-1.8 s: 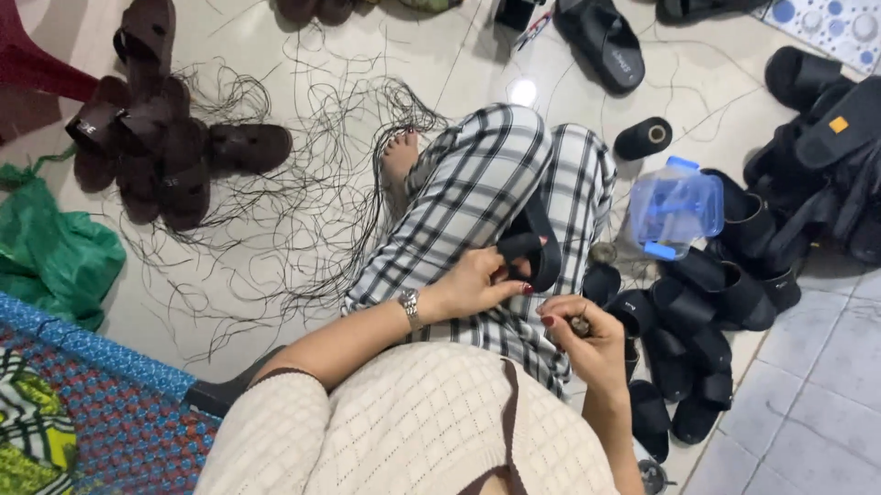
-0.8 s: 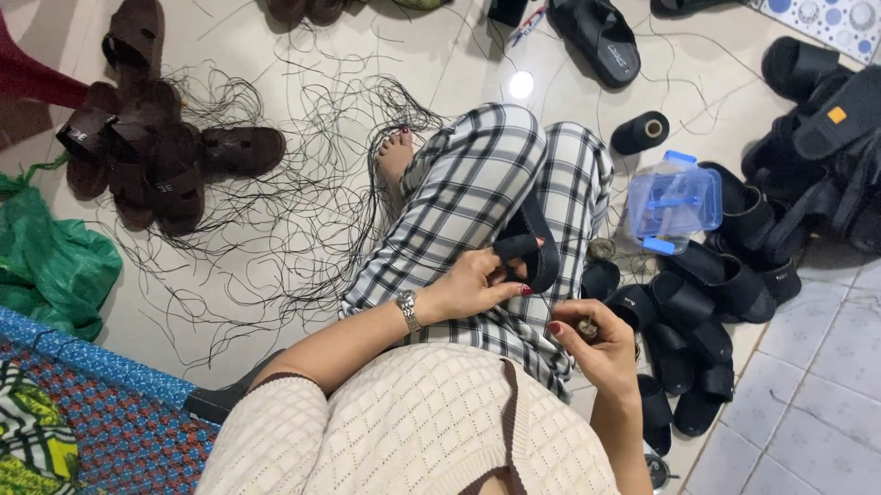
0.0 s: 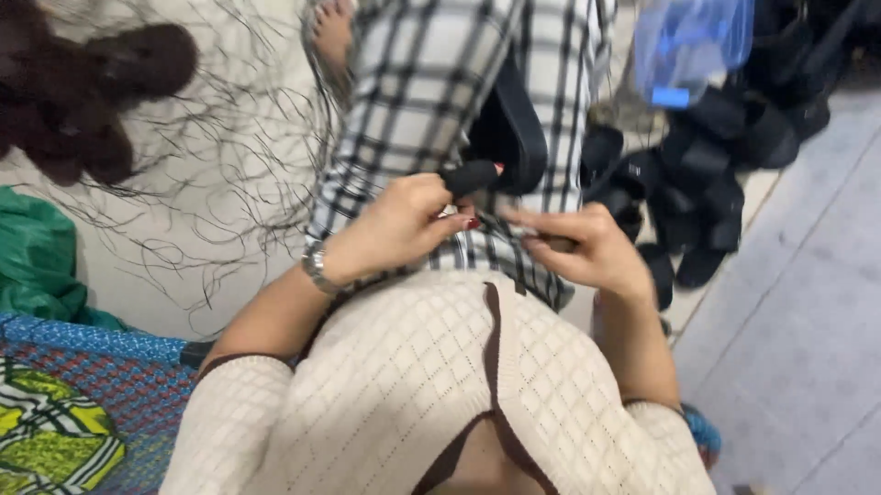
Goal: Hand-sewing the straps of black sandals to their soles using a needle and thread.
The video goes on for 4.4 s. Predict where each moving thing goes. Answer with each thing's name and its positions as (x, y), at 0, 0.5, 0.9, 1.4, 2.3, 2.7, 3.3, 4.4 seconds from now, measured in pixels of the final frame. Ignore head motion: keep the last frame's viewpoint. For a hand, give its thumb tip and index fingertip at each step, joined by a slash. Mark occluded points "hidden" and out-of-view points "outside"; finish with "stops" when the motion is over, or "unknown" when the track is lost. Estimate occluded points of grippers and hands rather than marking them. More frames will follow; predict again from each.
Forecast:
black sandal: (509, 121) (486, 130) (486, 130) (486, 130) (486, 130) (469, 137) (484, 133) (478, 140)
wooden-handled sewing awl: (553, 242) (542, 253) (533, 262) (551, 215) (567, 268) (544, 217) (541, 215) hidden
black sewing thread: (489, 220) (553, 212) (493, 233) (501, 200) (403, 170) (469, 199) (481, 190) (471, 210)
left hand: (478, 231)/(450, 229) (239, 104)/(207, 128) (485, 211)/(451, 221) (485, 172)/(464, 190) (302, 114)/(279, 132) (456, 173)/(433, 159) (496, 166)/(465, 158) (459, 224)/(433, 225)
right hand: (527, 240)/(518, 224) (839, 238)/(833, 229) (513, 234)/(513, 244) (515, 197)/(518, 207) (534, 262)/(507, 233) (537, 224)/(505, 192) (530, 226)/(514, 193) (519, 222)/(516, 209)

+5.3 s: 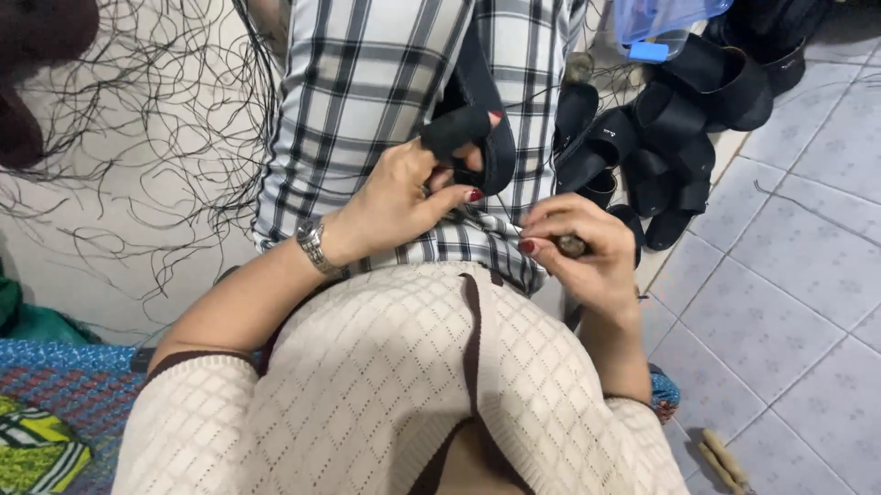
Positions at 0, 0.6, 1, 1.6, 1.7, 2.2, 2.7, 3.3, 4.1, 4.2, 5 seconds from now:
black sandal: (478, 110) (477, 103) (477, 103) (471, 84) (473, 90) (474, 91) (462, 96) (476, 92) (480, 95) (470, 85) (468, 92)
wooden-handled sewing awl: (569, 245) (541, 250) (862, 227) (504, 134) (522, 138) (529, 193) (536, 195) (541, 200) (526, 191) (529, 207) (542, 218)
black sewing thread: (501, 217) (470, 209) (547, 191) (515, 180) (508, 178) (477, 167) (374, 139) hidden hidden hidden (474, 176)
left hand: (474, 192)/(471, 170) (449, 214)/(447, 206) (24, 28)/outside (455, 181)/(435, 179) (453, 181)/(409, 192) (455, 120)/(434, 143) (168, 46)/(151, 81) (470, 125)/(453, 129) (470, 125)/(441, 130) (478, 156)/(434, 149) (451, 195)/(457, 173)
right hand: (527, 252)/(530, 235) (512, 248)/(493, 225) (839, 203)/(861, 225) (480, 115)/(495, 72) (487, 149)/(503, 117) (487, 177)/(491, 197) (530, 209)/(504, 169) (527, 204)/(502, 162) (506, 194)/(493, 166) (507, 199)/(492, 167) (511, 189)/(500, 173)

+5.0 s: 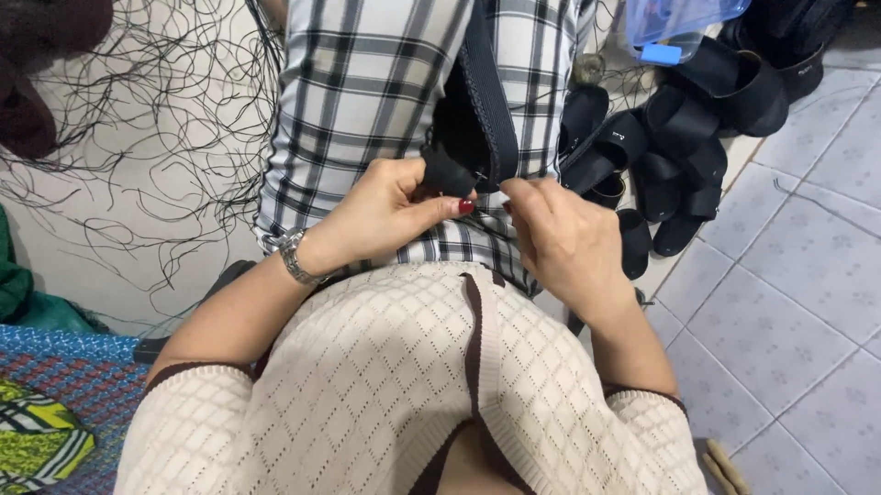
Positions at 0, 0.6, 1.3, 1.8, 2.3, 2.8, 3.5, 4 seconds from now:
black sandal: (480, 104) (490, 110) (489, 122) (481, 107) (481, 107) (476, 92) (483, 96) (483, 96)
wooden-handled sewing awl: (549, 232) (558, 240) (615, 232) (585, 205) (553, 176) (514, 141) (532, 192) (554, 198)
black sewing thread: (483, 188) (499, 216) (540, 214) (445, 204) (551, 205) (522, 193) (479, 174) (383, 141)
left hand: (459, 206)/(466, 185) (479, 202)/(480, 180) (487, 204)/(482, 191) (449, 228)/(455, 206) (63, 51)/(42, 70) (458, 199)/(442, 199) (459, 148)/(434, 174) (82, 45)/(48, 58)
right hand: (519, 203)/(509, 186) (515, 239)/(517, 229) (572, 241)/(580, 248) (455, 212)/(455, 203) unknown

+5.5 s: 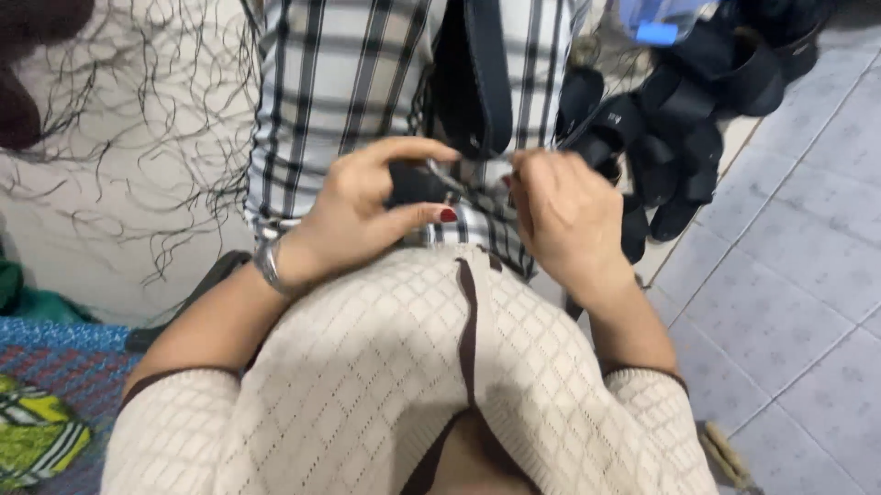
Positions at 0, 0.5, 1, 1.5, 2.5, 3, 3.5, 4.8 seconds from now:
wooden-handled sewing awl: hidden (544, 198) (555, 223) (475, 216) (525, 191) (536, 183) (540, 186) (574, 224)
black sewing thread: (465, 168) (489, 169) (492, 201) (438, 192) (469, 172) (367, 145) hidden (496, 198)
left hand: (444, 212)/(438, 192) (460, 196)/(463, 178) (464, 186)/(465, 149) (432, 212)/(418, 215) (459, 145)/(428, 158) (103, 72)/(65, 58) (494, 158)/(435, 151) (455, 200)/(463, 186)
right hand: (514, 182)/(513, 167) (542, 202)/(513, 174) (508, 233)/(510, 232) (467, 213)/(455, 194) (482, 186)/(483, 192) (534, 193)/(503, 157) (540, 203)/(503, 152) (571, 234)/(535, 199)

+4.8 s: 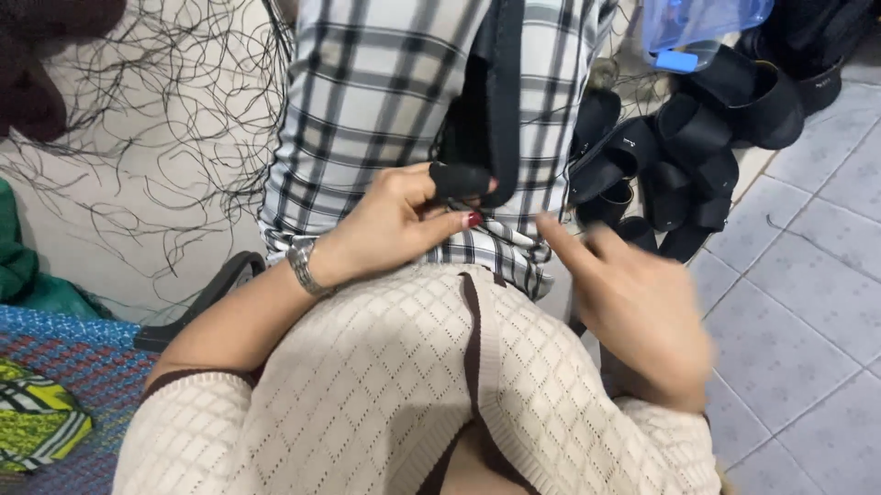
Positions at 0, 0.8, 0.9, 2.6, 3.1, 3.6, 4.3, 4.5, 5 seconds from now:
wooden-handled sewing awl: (586, 245) (537, 248) (476, 238) hidden (548, 205) (533, 197) (514, 204) (533, 212) (558, 237)
black sewing thread: (509, 214) (469, 213) (462, 210) (389, 140) hidden hidden (473, 194) (480, 190) (494, 220)
left hand: (469, 214)/(478, 201) (447, 222)/(445, 213) (435, 216)/(431, 211) (272, 111)/(264, 106) (489, 176)/(452, 163) (500, 167)/(468, 133) (448, 213)/(459, 194) (458, 216)/(452, 208) (482, 205)/(463, 194)
right hand: (582, 254)/(548, 217) (514, 250)/(499, 233) (469, 232)/(467, 215) (532, 251)/(504, 230) (545, 222)/(505, 175) (517, 197)/(496, 173) (512, 198)/(504, 186) (528, 210)/(503, 190) (511, 247)/(515, 245)

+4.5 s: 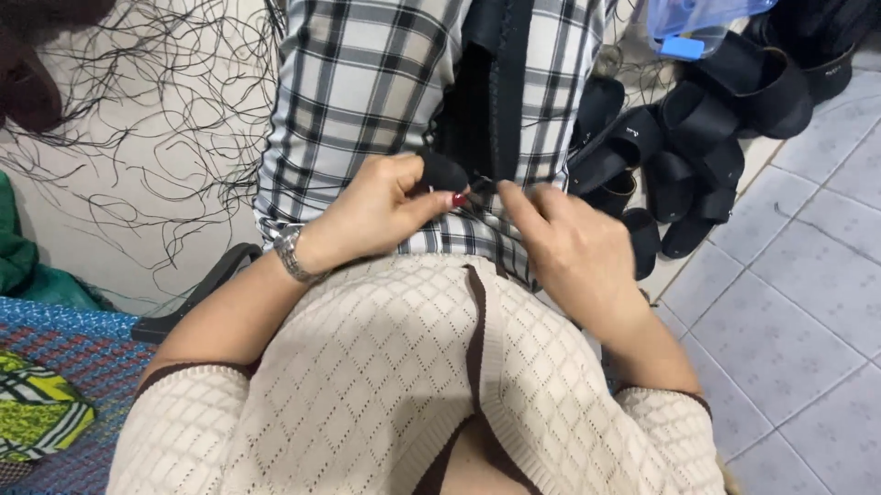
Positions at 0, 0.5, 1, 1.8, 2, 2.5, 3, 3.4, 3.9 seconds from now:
wooden-handled sewing awl: (534, 209) (558, 235) (556, 228) (844, 223) (558, 209) (539, 198) (542, 187) (543, 186) (528, 179)
black sewing thread: (480, 186) (494, 216) (501, 216) (555, 188) (489, 198) (478, 185) (379, 137) hidden hidden
left hand: (458, 212)/(452, 204) (482, 201)/(464, 190) (487, 197)/(479, 174) (145, 76)/(145, 85) (444, 189)/(426, 189) (464, 157)/(429, 174) (173, 69)/(108, 47) (487, 174)/(442, 153) (498, 172)/(450, 154)
right hand: (529, 208)/(504, 187) (511, 244)/(514, 242) (524, 232)/(527, 233) (816, 179)/(833, 199) (526, 192)/(541, 167) (492, 196)/(496, 203) (541, 198)/(506, 163) (544, 199)/(500, 163) (525, 188)/(500, 165)

